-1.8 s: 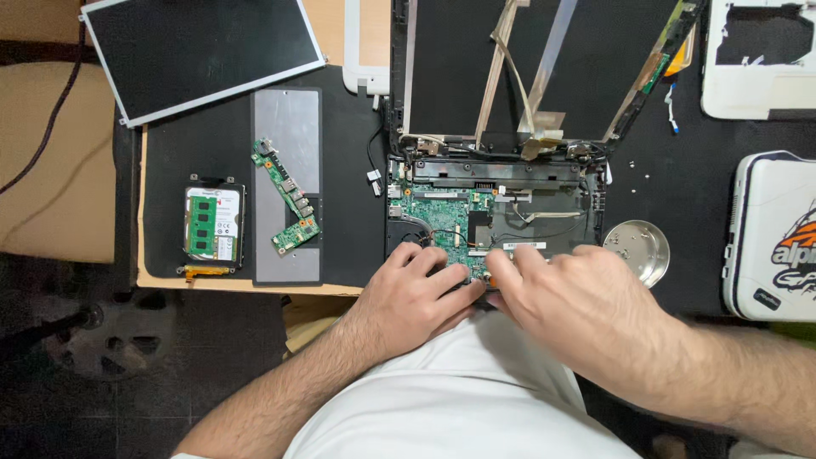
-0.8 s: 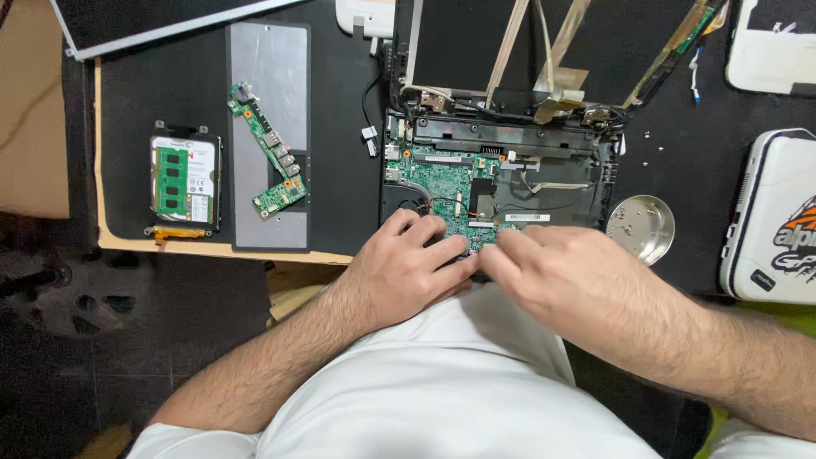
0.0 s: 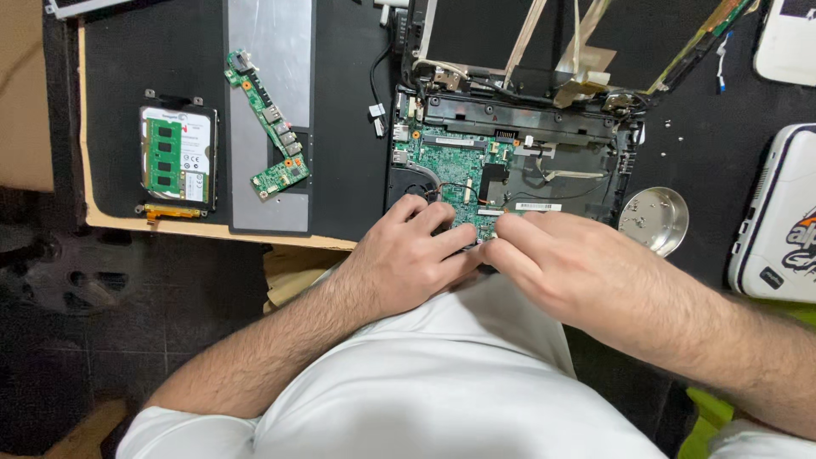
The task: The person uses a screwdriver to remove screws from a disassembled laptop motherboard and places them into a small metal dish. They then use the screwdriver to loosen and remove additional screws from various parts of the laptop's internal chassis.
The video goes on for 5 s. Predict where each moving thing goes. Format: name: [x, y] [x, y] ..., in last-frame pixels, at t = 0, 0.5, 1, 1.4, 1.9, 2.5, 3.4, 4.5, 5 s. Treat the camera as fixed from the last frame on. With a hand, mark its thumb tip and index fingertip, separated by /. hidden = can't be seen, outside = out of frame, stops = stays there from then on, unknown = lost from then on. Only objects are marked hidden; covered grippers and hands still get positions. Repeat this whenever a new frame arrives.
red and orange screwdriver: hidden hidden hidden hidden hidden hidden [592, 213] [462, 158] [447, 153]
left hand: [482, 253]/[472, 248] [480, 255]/[478, 248] [477, 249]/[478, 248] [478, 250]/[476, 248] [475, 245]/[474, 248] [477, 248]/[471, 248] [407, 109]/[408, 86] [415, 110]/[407, 105] [410, 108]/[393, 82]
right hand: [519, 255]/[517, 268] [537, 250]/[542, 264] [543, 254]/[539, 268] [545, 257]/[537, 271] [535, 259]/[535, 273] [537, 255]/[529, 261] [579, 221]/[582, 193] [460, 161]/[438, 104] [446, 158]/[428, 98]

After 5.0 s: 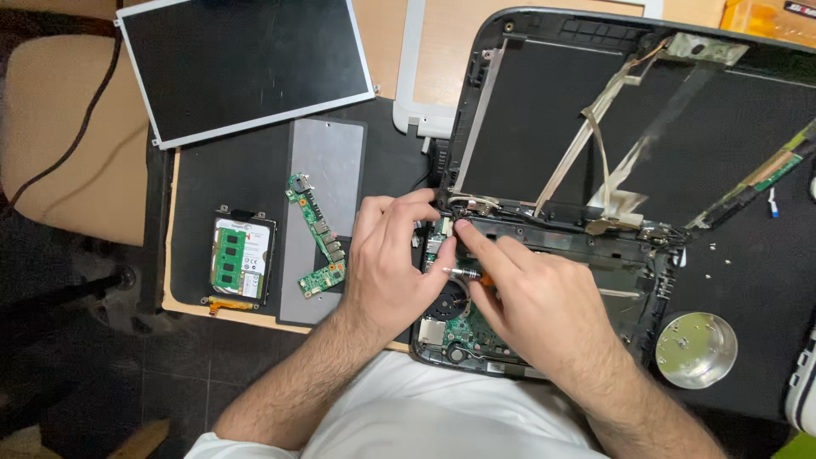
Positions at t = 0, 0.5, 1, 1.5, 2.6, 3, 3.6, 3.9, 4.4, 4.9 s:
red and orange screwdriver: [479, 277] [485, 261] [491, 244] [529, 244] [507, 242] [505, 242] [484, 245] [480, 244] [488, 248] [487, 247]
left hand: [446, 237]/[432, 218] [434, 252]/[429, 212] [445, 241]/[428, 198] [445, 237]/[429, 185] [447, 231]/[439, 184] stops
right hand: [478, 279]/[464, 226] [483, 236]/[458, 223] [480, 251]/[487, 217] [513, 241]/[549, 229] [493, 239]/[520, 242] [491, 240]/[516, 245] [479, 252]/[484, 266] [477, 252]/[488, 257] [478, 250]/[496, 255] [480, 250]/[495, 255]

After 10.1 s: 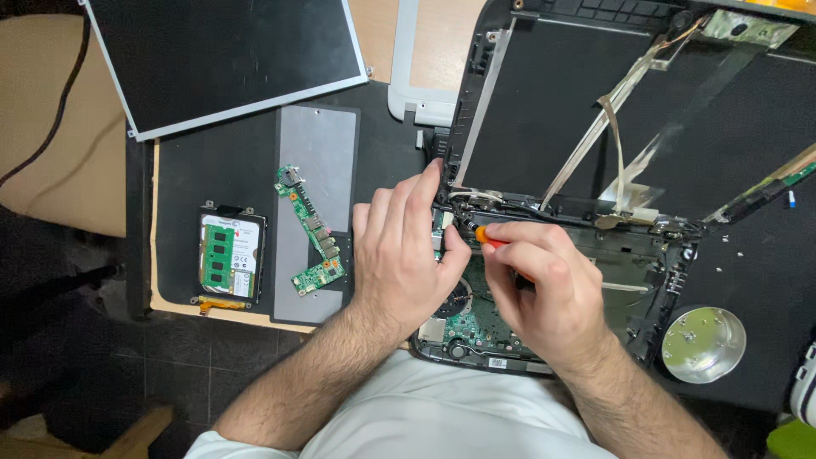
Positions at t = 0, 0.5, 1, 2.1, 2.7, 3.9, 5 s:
red and orange screwdriver: [490, 238] [532, 254] [506, 246] [516, 245] [498, 246] [487, 252] [610, 386]
left hand: [447, 227]/[437, 164] [448, 229]/[436, 165] [448, 230]/[436, 165] [447, 227]/[435, 165] [448, 228]/[435, 166] [442, 229]/[436, 161] [452, 354]/[448, 341]
right hand: [487, 249]/[504, 252] [503, 248]/[556, 232] [484, 247]/[522, 248] [497, 242]/[537, 245] [479, 247]/[515, 249] [467, 248]/[491, 255] [600, 377]/[643, 376]

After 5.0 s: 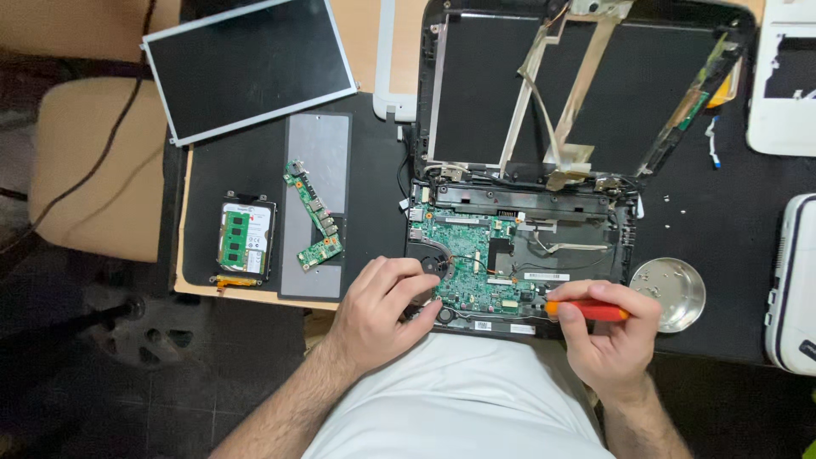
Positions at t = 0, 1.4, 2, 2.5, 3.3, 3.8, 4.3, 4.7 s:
red and orange screwdriver: [576, 310] [590, 306] [594, 304] [593, 302] stops
left hand: [437, 297]/[432, 281] [486, 271]/[494, 267] [468, 284]/[470, 308] [481, 314]/[490, 316] [457, 274]/[467, 288] [465, 271]/[459, 294] [474, 273]/[463, 292] [465, 288]/[470, 294]
right hand: [567, 306]/[600, 294] [579, 291]/[606, 286] [585, 294]/[637, 287] [581, 292]/[627, 283] [578, 292]/[620, 283] [576, 292]/[613, 283] stops

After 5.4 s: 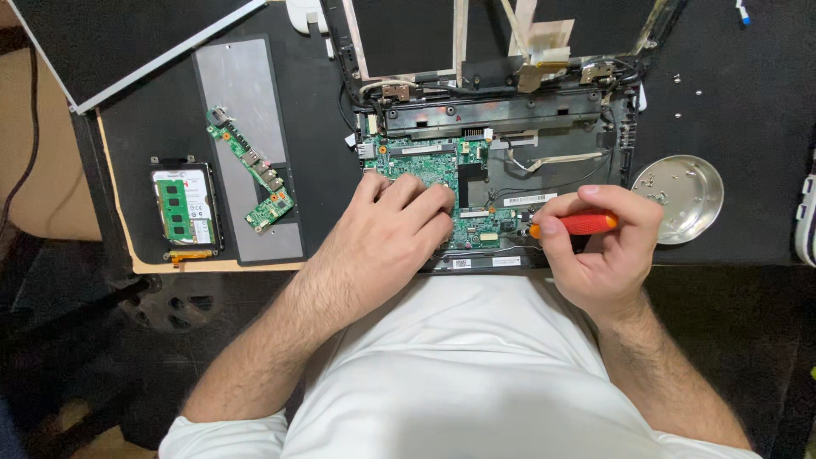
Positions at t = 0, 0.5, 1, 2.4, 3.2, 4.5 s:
left hand: [430, 222]/[432, 230] [440, 226]/[435, 235] [439, 232]/[438, 224] [438, 263]/[438, 246] [463, 281]/[446, 210] [423, 253]/[418, 203]
right hand: [550, 217]/[590, 199] [548, 217]/[589, 199] [546, 218]/[586, 200] [539, 216]/[572, 196] [538, 217]/[569, 196] [551, 212]/[584, 191]

